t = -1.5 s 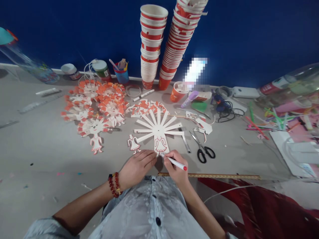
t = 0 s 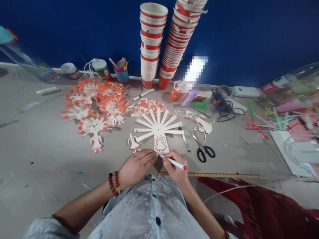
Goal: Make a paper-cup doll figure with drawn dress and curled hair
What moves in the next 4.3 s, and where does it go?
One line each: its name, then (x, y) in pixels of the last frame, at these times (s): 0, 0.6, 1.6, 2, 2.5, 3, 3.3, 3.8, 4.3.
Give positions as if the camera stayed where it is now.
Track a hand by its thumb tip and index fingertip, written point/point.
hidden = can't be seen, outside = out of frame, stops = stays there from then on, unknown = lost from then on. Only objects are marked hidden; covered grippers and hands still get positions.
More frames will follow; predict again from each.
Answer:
white marker with red end: (176, 163) (178, 163) (178, 161) (186, 159) (183, 159) stops
left hand: (151, 165)/(158, 158) (150, 164)/(159, 158) (150, 164)/(158, 158) (149, 164)/(158, 159) (156, 168)/(163, 163) stops
right hand: (166, 157)/(166, 161) (168, 157)/(167, 161) (168, 154)/(168, 158) (174, 152)/(173, 154) (173, 154)/(173, 157) (171, 153)/(171, 156) (170, 154)/(171, 156) (171, 154)/(172, 158) (172, 155)/(172, 159)

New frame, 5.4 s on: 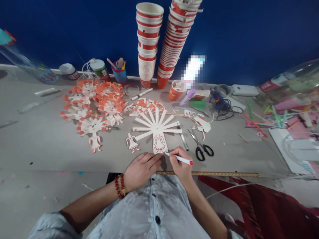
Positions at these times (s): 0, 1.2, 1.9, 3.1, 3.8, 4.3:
white marker with red end: (181, 159) (181, 158) (180, 157) (191, 160) (182, 185) (185, 192)
left hand: (156, 168)/(161, 162) (155, 168)/(162, 162) (155, 168)/(162, 162) (149, 167)/(158, 162) (160, 178)/(168, 167) (162, 187)/(176, 174)
right hand: (173, 154)/(172, 159) (172, 152)/(173, 157) (170, 152)/(171, 155) (181, 151)/(180, 155) (169, 176)/(171, 181) (167, 185)/(170, 191)

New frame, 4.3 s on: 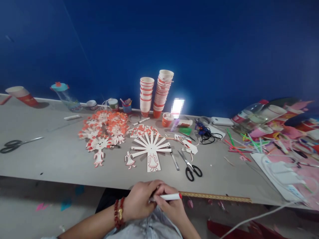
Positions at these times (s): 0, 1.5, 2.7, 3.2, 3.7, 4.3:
white marker with red end: (168, 197) (154, 204) (132, 126) (135, 128) stops
clear black gel pen: (174, 159) (174, 159) (174, 159) (173, 154) (169, 152) (164, 151)
left hand: (153, 201)/(165, 187) (148, 204)/(154, 204) (126, 129)/(126, 128) (134, 135)/(135, 134) (139, 151)/(143, 150) (143, 152)/(148, 151)
right hand: (155, 194)/(159, 201) (147, 205)/(153, 205) (170, 173)/(169, 176) (175, 157)/(174, 152) unknown

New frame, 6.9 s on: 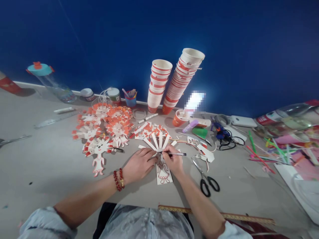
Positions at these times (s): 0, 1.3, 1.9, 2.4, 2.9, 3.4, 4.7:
clear black gel pen: (175, 154) (176, 154) (176, 154) (184, 154) (182, 154) stops

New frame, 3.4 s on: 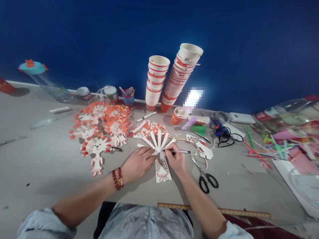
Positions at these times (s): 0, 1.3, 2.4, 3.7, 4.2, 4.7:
clear black gel pen: (179, 151) (180, 152) (183, 151) (189, 161) (191, 163) (204, 190)
small black pen cap: (117, 149) (117, 149) (117, 149) (116, 151) (117, 149) (134, 148)
left hand: (153, 163)/(158, 157) (153, 163)/(157, 158) (153, 163)/(157, 158) (110, 148)/(114, 150) (116, 151)/(119, 150) (134, 156)/(137, 146)
right hand: (167, 150)/(167, 153) (168, 150)/(169, 154) (169, 149)/(169, 151) (192, 160)/(183, 148) (189, 158)/(183, 150) (188, 175)/(183, 167)

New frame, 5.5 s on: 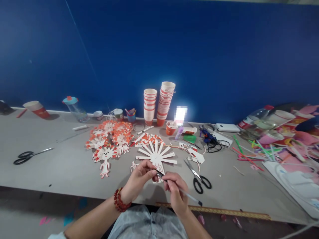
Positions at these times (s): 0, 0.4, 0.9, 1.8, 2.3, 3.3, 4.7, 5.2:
clear black gel pen: (183, 191) (183, 175) (180, 159) (175, 155) stops
white marker with black tip: (145, 129) (145, 129) (147, 129) (170, 167) (183, 153) (168, 156) stops
left hand: (157, 170)/(154, 170) (150, 144)/(150, 147) (143, 131)/(142, 127) (153, 170)/(154, 168) (152, 171)/(153, 169) (153, 170)/(154, 166) stops
right hand: (169, 178)/(162, 178) (174, 166)/(167, 162) (185, 158)/(178, 152) (156, 163)/(158, 169) (172, 150)/(173, 153) (160, 156)/(160, 157) stops

